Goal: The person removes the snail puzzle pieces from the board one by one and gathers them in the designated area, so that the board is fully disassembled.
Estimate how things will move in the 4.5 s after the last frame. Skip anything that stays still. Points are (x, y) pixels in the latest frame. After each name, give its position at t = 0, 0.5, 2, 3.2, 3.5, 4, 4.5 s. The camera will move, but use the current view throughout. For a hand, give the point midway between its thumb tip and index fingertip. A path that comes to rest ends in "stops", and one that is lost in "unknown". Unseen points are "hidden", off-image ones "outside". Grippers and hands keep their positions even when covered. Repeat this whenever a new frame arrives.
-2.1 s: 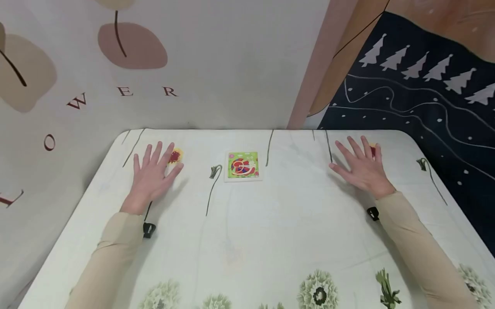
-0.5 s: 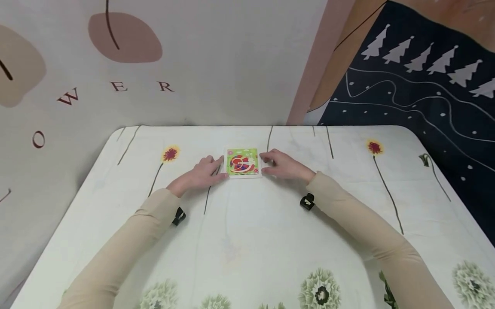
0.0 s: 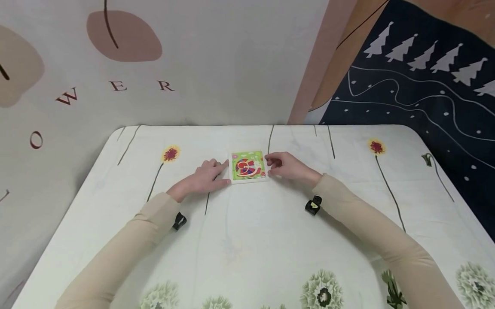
snail puzzle board: (248, 167) (254, 175) stops
left hand: (222, 171) (226, 181) (234, 184) stops
right hand: (260, 165) (268, 174) (248, 166) (234, 165) stops

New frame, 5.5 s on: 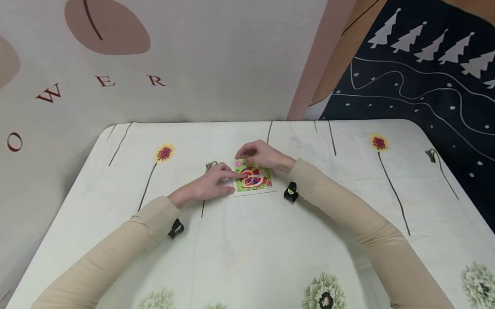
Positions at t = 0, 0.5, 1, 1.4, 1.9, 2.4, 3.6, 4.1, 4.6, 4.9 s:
green puzzle piece with pink flower: (241, 164) (241, 162) (245, 160) (253, 159) (262, 158) (272, 156) (287, 149) stops
right hand: (234, 160) (235, 158) (239, 156) (247, 155) (257, 152) (266, 149) (281, 142) stops

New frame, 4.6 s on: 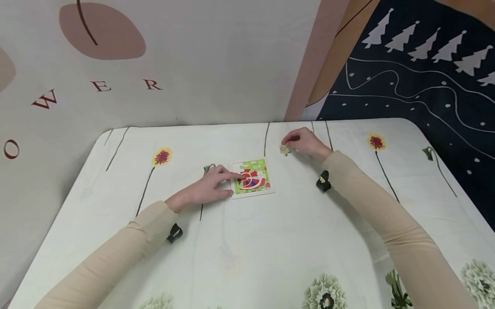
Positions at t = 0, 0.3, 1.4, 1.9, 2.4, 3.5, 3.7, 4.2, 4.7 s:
right hand: (279, 143) (280, 142) (266, 147) (253, 154) (243, 160) (238, 167) stops

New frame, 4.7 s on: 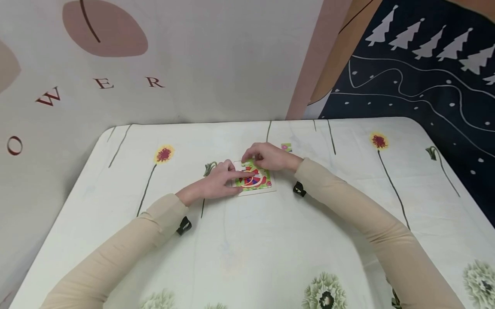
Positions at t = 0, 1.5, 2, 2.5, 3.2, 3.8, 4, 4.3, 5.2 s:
green puzzle edge piece: (251, 163) (254, 158) (271, 149) (286, 147) (299, 146) stops
right hand: (242, 164) (246, 153) (263, 144) (279, 141) (294, 140) stops

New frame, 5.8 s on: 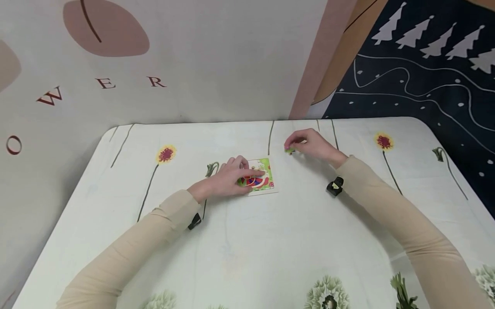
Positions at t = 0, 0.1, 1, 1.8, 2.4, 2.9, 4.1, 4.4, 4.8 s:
green puzzle corner piece: (265, 163) (265, 163) (265, 163) (264, 165) (264, 163) (265, 162) (281, 156) (288, 156) (297, 154)
right hand: (282, 145) (280, 147) (259, 159) (255, 165) (255, 162) (256, 158) (274, 148) (281, 148) (291, 147)

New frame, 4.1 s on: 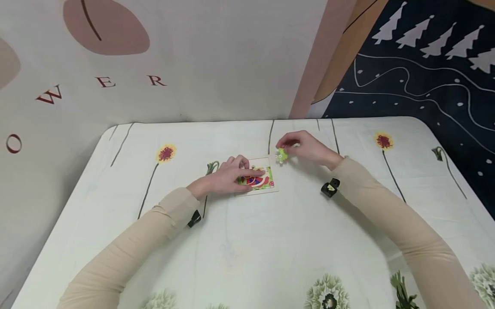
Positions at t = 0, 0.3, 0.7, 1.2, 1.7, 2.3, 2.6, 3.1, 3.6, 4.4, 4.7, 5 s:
green puzzle corner piece: (282, 155) (288, 155) (297, 153) (309, 151) (317, 149) stops
right hand: (274, 148) (281, 147) (291, 146) (304, 144) (311, 142) (313, 140) (311, 140) (311, 141) (312, 139) (294, 149) (286, 154) (276, 160)

